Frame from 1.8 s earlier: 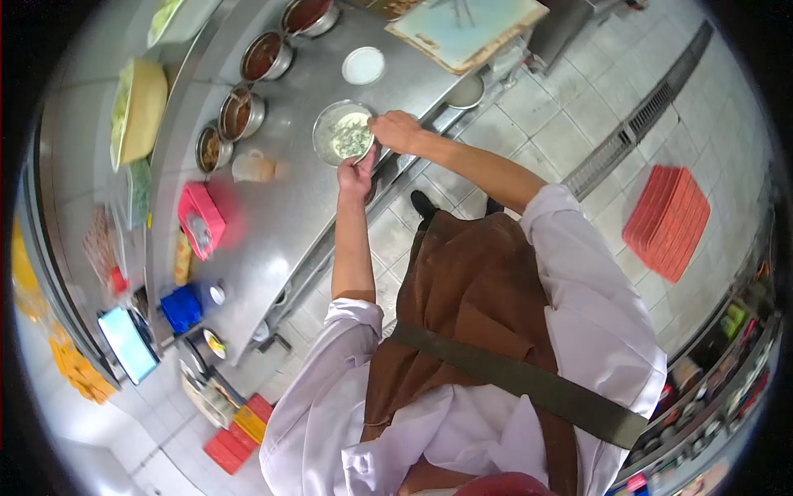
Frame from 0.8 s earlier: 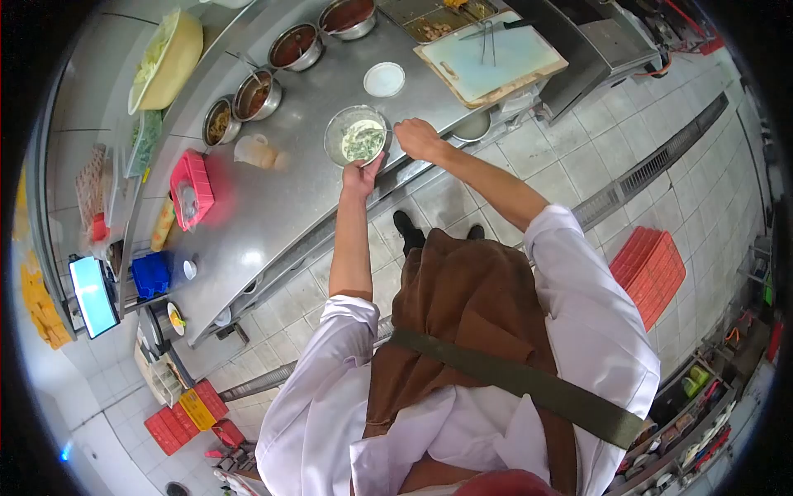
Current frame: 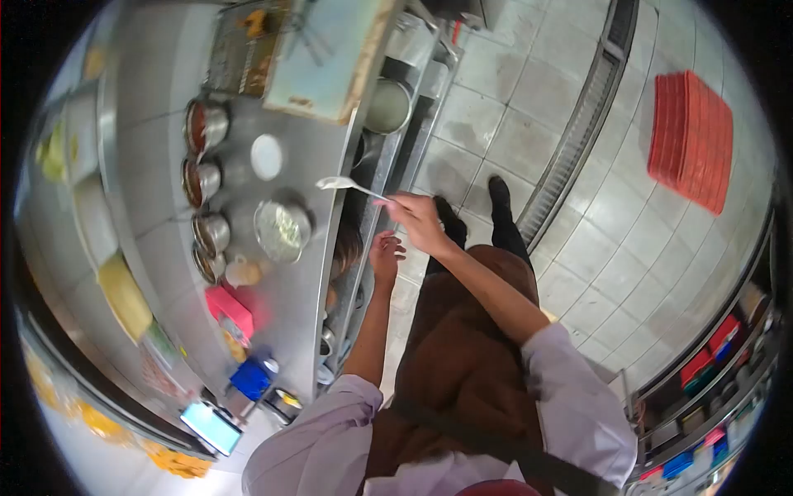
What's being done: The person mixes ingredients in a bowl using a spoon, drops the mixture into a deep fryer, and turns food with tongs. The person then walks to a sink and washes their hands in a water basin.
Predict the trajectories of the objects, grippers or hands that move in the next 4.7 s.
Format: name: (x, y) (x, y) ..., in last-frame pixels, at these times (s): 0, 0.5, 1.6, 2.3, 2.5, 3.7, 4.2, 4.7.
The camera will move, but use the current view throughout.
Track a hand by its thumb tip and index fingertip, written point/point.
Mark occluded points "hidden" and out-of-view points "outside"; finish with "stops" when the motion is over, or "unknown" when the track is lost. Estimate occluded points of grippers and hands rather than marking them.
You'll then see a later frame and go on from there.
metal spoon: (352, 186) (473, 125) (395, 91) hidden hidden hidden hidden hidden
left hand: (391, 237)/(391, 230) (345, 130)/(337, 127) (328, 110)/(322, 104) (328, 112)/(334, 102) (333, 103)/(338, 94) (341, 100)/(332, 94) (347, 94)/(335, 88) (367, 94)/(354, 88)
right hand: (390, 202)/(379, 199) (487, 150)/(476, 142) (414, 76)/(411, 79) (376, 86)/(373, 90) (385, 75)/(380, 79) (343, 79)/(338, 72) (346, 55)/(337, 51) (346, 64)/(336, 56)

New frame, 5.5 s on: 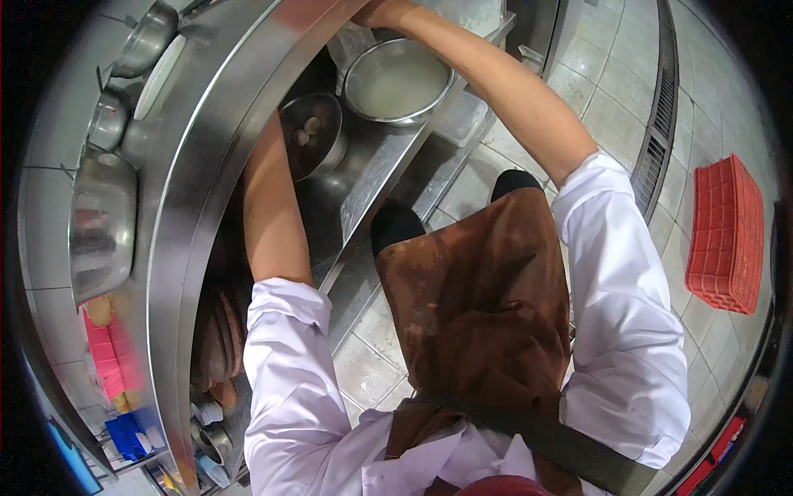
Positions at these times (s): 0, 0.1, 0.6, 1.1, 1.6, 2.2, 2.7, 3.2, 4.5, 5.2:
steel mixing bowl of batter: (102, 226) (102, 226) (102, 226) (102, 226) (102, 226) (102, 226) (102, 226) (102, 226) (69, 242) hidden
clear plastic bag of flour: (351, 43) (351, 44) (351, 45) (356, 39) (363, 27) (372, 18) (368, 22) (366, 25) hidden hidden
left hand: (316, 57)/(306, 45) (318, 61)/(309, 49) (337, 83)/(332, 74) (336, 79)/(332, 62) (359, 43)/(340, 11) (355, 43)/(337, 5) (340, 32)/(323, 7) (340, 40)/(315, 17) (66, 318)/(68, 266) unknown
right hand: (331, 4)/outside (333, 2)/outside (342, 8)/outside outside outside outside outside outside unknown

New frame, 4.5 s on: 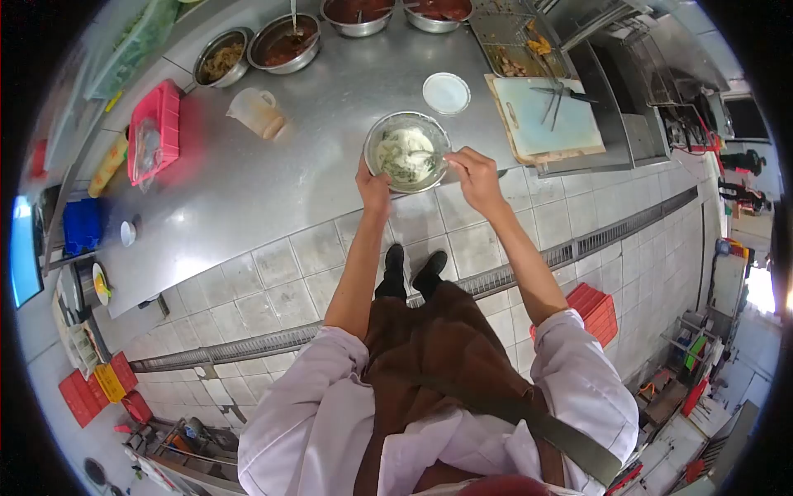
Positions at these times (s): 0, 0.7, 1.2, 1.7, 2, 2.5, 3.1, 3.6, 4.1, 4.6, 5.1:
steel mixing bowl of batter: (406, 151) (453, 203) (464, 218) (463, 218) (465, 220) (464, 220) (454, 220) (452, 222) (472, 231) stops
metal spoon: (434, 156) (488, 232) (494, 274) (477, 251) (477, 238) (507, 242) (472, 263) (471, 257) (510, 254) (494, 252) (522, 257)
left hand: (390, 178)/(376, 142) (431, 241)/(426, 190) (439, 258)/(441, 206) (439, 260)/(440, 208) (438, 260)/(441, 211) (440, 262)/(441, 208) (430, 266)/(428, 212) (426, 259)/(423, 209) (445, 274)/(448, 221) stops
right hand: (451, 164)/(446, 158) (503, 243)/(499, 234) (508, 279)/(504, 274) (487, 263)/(485, 255) (486, 246)/(483, 239) (516, 254)/(513, 247) (488, 272)/(482, 267) (498, 272)/(495, 265) (521, 268)/(522, 262) (509, 260)/(508, 253) (533, 266)/(532, 258)

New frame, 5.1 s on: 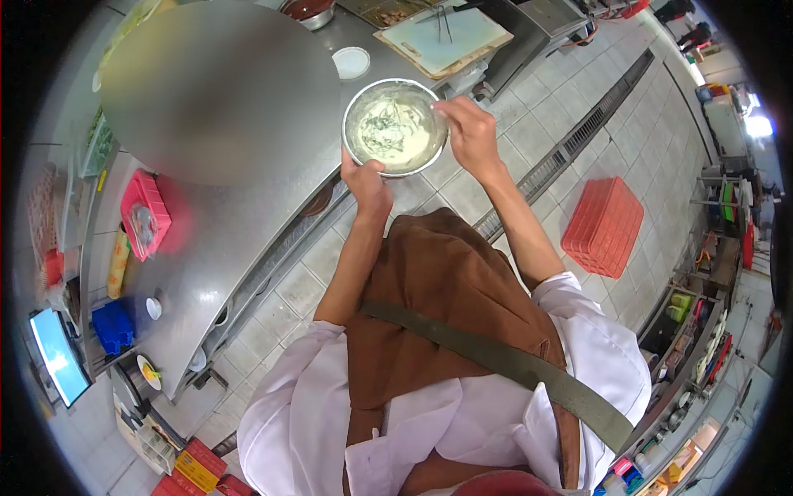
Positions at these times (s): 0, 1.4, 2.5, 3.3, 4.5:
steel mixing bowl of batter: (394, 128) (377, 124) (389, 128) (403, 128) (369, 118)
metal spoon: (426, 109) (409, 132) (414, 118) (428, 110) (411, 98)
left hand: (382, 164)/(361, 124) (371, 166)/(346, 129) (382, 167)/(360, 126) (388, 163)/(371, 124) (363, 154)/(339, 118)
right hand: (442, 112)/(435, 106) (431, 137)/(422, 131) (426, 121)/(419, 115) (449, 126)/(443, 117) (450, 83)/(442, 88)

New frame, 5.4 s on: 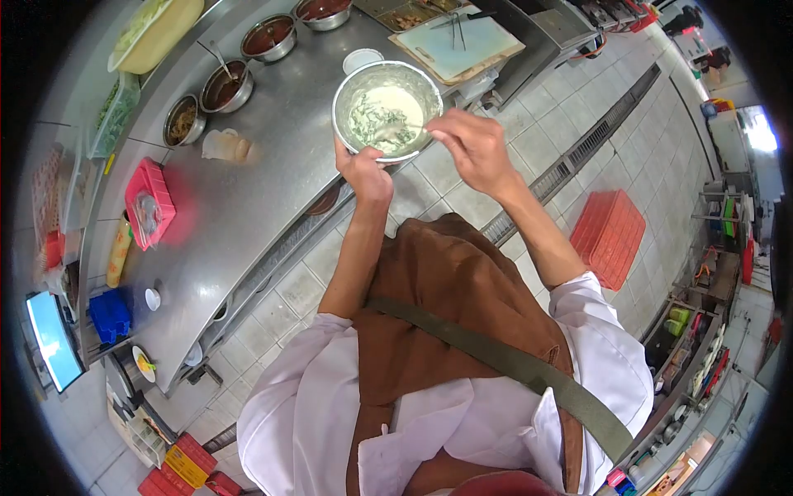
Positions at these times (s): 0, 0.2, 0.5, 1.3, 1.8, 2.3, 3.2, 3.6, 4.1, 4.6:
steel mixing bowl of batter: (387, 112) (388, 112) (392, 118) (390, 126) (400, 130) (398, 128) (406, 129) (411, 131) (448, 155) (455, 179)
metal spoon: (408, 128) (424, 120) (428, 118) (418, 145) (412, 146) (429, 133) (437, 118) (417, 152) (478, 148) (503, 169)
left hand: (378, 150)/(352, 112) (379, 153)/(353, 113) (383, 159)/(361, 117) (380, 164)/(359, 125) (387, 164)/(369, 126) (388, 164)/(368, 123) (393, 165)/(374, 124) (397, 166)/(379, 125) (425, 180)/(419, 141) (429, 193)/(435, 163)
right hand: (437, 133)/(432, 126) (437, 125)/(437, 119) (443, 116)/(440, 112) (439, 145)/(433, 142) (424, 144)/(418, 142) (451, 133)/(446, 128) (457, 134)/(450, 126) (436, 150)/(430, 144) (490, 154)/(487, 146) (505, 179)/(505, 175)

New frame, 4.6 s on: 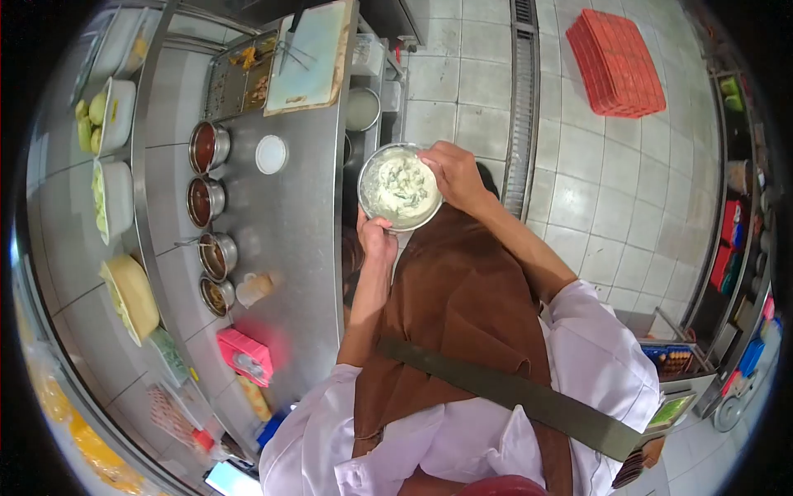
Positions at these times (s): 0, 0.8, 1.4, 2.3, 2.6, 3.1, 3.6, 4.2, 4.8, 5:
steel mixing bowl of batter: (400, 187) (506, 76) (545, 12) outside hidden hidden hidden hidden hidden hidden
metal spoon: (415, 155) (553, 47) (603, 6) hidden hidden hidden hidden hidden hidden hidden
left hand: (387, 224)/(375, 190) (494, 105)/(469, 71) (541, 31)/(514, 8) outside unknown
right hand: (426, 161)/(422, 157) (566, 55)/(564, 48) (615, 13)/(613, 13) unknown

